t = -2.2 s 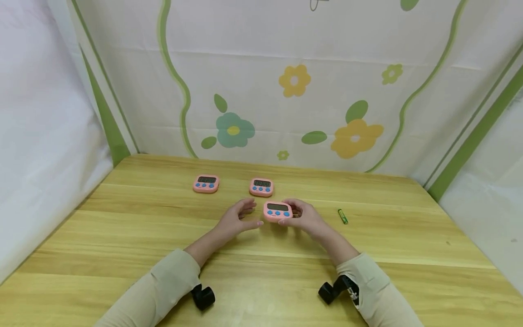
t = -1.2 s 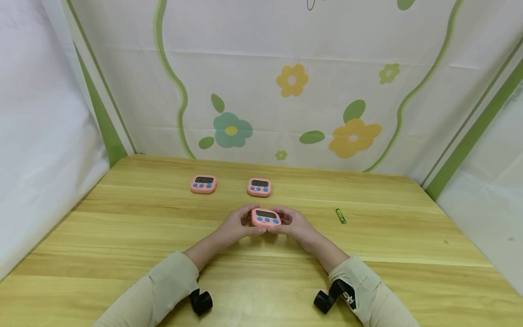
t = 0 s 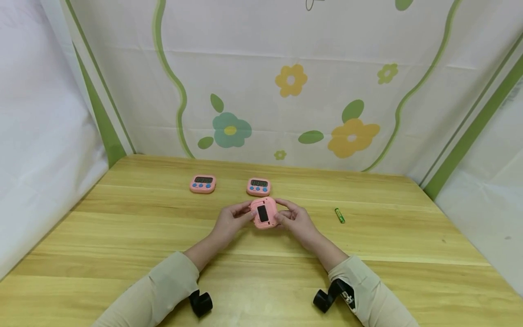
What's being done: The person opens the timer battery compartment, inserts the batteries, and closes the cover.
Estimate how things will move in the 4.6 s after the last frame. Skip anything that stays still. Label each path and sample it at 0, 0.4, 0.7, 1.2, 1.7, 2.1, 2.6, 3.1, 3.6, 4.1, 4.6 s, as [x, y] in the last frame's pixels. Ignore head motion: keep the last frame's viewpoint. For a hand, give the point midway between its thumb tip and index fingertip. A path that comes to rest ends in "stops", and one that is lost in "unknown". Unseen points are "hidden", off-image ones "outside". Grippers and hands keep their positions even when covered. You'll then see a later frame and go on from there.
pink digital timer: [264, 213] [264, 216] [266, 216] [266, 221] [267, 225] [267, 226] [269, 227] [267, 224] [266, 223] [266, 222] hidden
pink battery cover: hidden hidden hidden hidden [276, 225] [276, 226] [277, 227] [278, 223] [280, 219] [287, 205] [292, 204]
left hand: [255, 209] [256, 208] [258, 210] [260, 216] [262, 220] [263, 222] [264, 223] [261, 220] stops
right hand: [273, 209] [272, 210] [272, 211] [272, 214] [271, 221] [272, 221] [272, 224] [274, 218] [279, 213] [293, 202] [302, 203]

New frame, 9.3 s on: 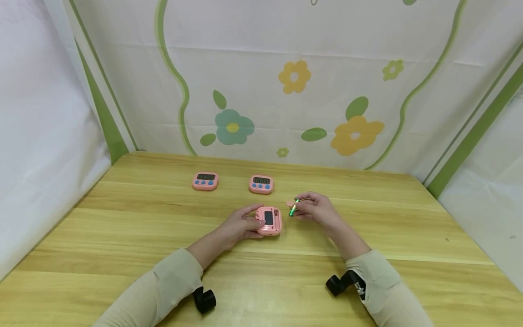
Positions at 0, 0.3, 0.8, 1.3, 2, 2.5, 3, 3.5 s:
green battery: [294, 208] [283, 209] [278, 216] [276, 216] [277, 218] stops
right hand: [296, 204] [287, 206] [279, 211] [277, 214] [276, 217] [275, 219] [280, 216] [303, 200]

